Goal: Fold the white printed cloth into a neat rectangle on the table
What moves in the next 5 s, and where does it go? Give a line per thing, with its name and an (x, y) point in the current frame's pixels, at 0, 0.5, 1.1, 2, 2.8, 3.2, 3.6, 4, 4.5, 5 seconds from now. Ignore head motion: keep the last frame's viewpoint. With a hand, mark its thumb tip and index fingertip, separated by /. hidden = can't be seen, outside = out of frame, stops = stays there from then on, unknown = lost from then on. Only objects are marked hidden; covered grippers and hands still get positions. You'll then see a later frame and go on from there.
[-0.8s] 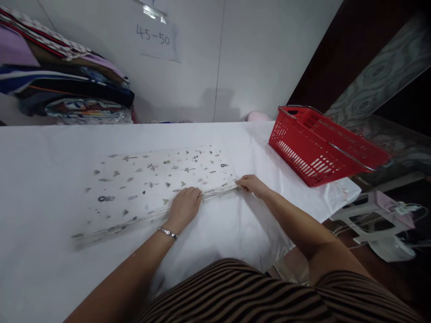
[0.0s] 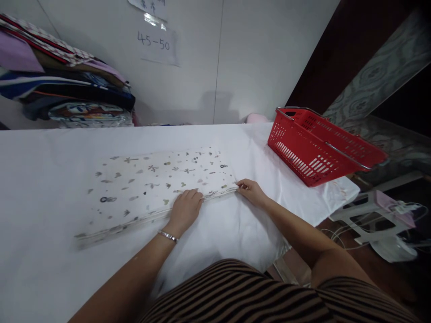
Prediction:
white printed cloth: (161, 186) (162, 185) (163, 187) (162, 186) (164, 184) (165, 188) (166, 185) (166, 186) (170, 187) (169, 190)
left hand: (202, 199)/(202, 200) (202, 201)/(202, 200) (199, 196)/(201, 193) (198, 205)/(202, 201) (189, 208)/(201, 202) (192, 215)/(204, 209) (195, 214)/(204, 208) (193, 215)/(203, 209) (198, 215)/(203, 211) (200, 216)/(201, 215)
right hand: (238, 189)/(236, 187) (239, 189)/(237, 188) (238, 171)/(233, 171) (237, 186)/(238, 189) (236, 185)/(238, 183) (237, 190)/(238, 185) (210, 181)/(212, 169) (203, 167)/(206, 157) (186, 172)/(187, 162) (167, 175)/(168, 163)

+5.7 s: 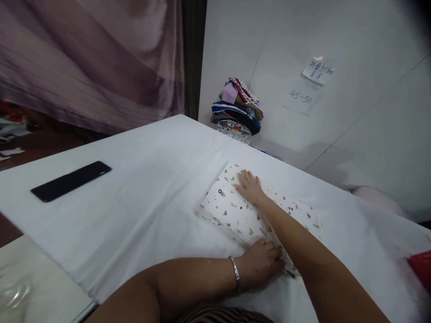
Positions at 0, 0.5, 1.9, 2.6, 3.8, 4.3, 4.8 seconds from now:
white printed cloth: (256, 214) (261, 216) (270, 216) stops
left hand: (281, 271)/(278, 269) (281, 271)/(278, 267) (254, 248)/(263, 246) (295, 263)/(289, 266) (298, 268)/(300, 275) (303, 270)/(302, 272) (305, 274)/(301, 275)

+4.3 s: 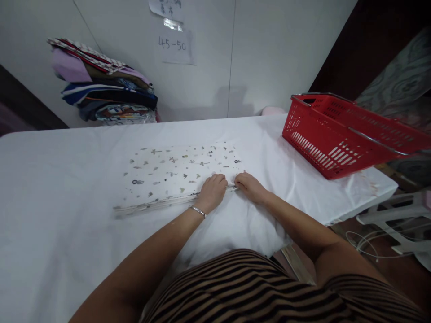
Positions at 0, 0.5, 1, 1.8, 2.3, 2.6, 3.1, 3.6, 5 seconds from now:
left hand: (225, 187)/(226, 188) (226, 188)/(226, 190) (225, 190)/(228, 187) (225, 190)/(227, 190) (228, 191)/(229, 187) (230, 191)/(230, 191) (229, 190)/(230, 190) (228, 190)/(229, 190) (220, 194)/(223, 189)
right hand: (238, 183)/(237, 188) (236, 186)/(233, 186) (240, 188)/(234, 185) (243, 187)/(239, 186) (242, 187)/(240, 187) (244, 187)/(241, 188) (249, 178)/(249, 180) (245, 181)/(253, 186) (246, 183)/(252, 185)

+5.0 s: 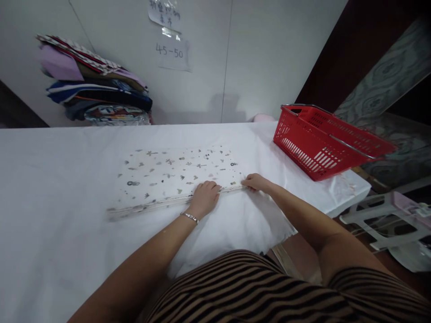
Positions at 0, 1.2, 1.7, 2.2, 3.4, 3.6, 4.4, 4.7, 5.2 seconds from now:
right hand: (242, 184)/(247, 186) (244, 183)/(247, 181) (238, 178)/(235, 172) (219, 177)/(219, 165) unknown

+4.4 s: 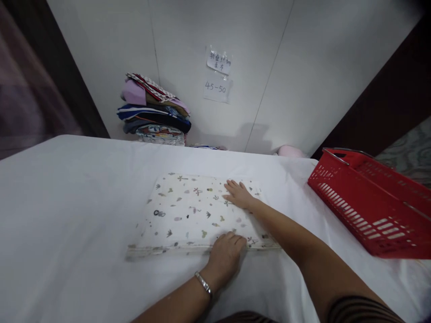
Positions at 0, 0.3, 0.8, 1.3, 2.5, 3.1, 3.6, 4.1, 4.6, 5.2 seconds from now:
white printed cloth: (204, 208) (205, 209) (205, 209) (205, 209) (212, 211) (215, 215) (220, 218) (220, 219) (213, 218) (210, 213)
left hand: (237, 247)/(246, 246) (238, 247)/(245, 245) (238, 247)/(245, 246) (239, 247)/(246, 245) (239, 243)/(245, 229) (207, 252)/(215, 245) (162, 252)/(172, 245) (146, 267)/(159, 259) (133, 275)/(155, 256) (133, 272)/(154, 258)
right hand: (224, 197)/(224, 185) (225, 195)/(226, 183) (237, 190)/(239, 180) (241, 192)/(244, 183) (267, 241)/(258, 230) (269, 245)/(260, 235) (269, 244)/(260, 235) (272, 248)/(262, 241) (261, 242)/(252, 230) (180, 197)/(184, 185)

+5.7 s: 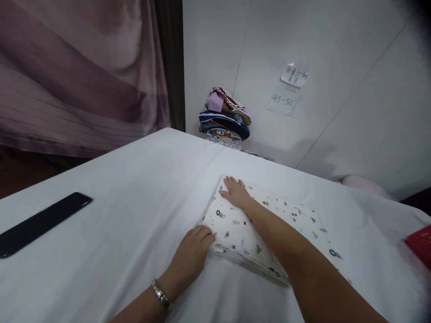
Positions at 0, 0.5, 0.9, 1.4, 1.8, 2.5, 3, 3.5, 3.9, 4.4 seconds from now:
white printed cloth: (267, 223) (264, 225) (263, 224) (263, 223) (266, 224) (278, 237) (277, 235) (279, 238) (275, 235) (273, 233)
left hand: (204, 245)/(218, 244) (201, 244)/(217, 240) (200, 243)/(216, 239) (201, 242)/(215, 238) (204, 244)/(217, 238) (222, 253)/(223, 242) (251, 257)/(250, 256) (255, 263)/(252, 256) (259, 264)/(256, 256) (259, 267)/(258, 257)
right hand: (220, 191)/(224, 180) (233, 198)/(236, 185) (247, 200)/(248, 187) (261, 204)/(263, 192) (275, 216)/(275, 203) (299, 282)/(290, 274) (293, 278)/(284, 273) (294, 281)/(286, 276) (294, 284)/(287, 278) (363, 319)/(350, 303)

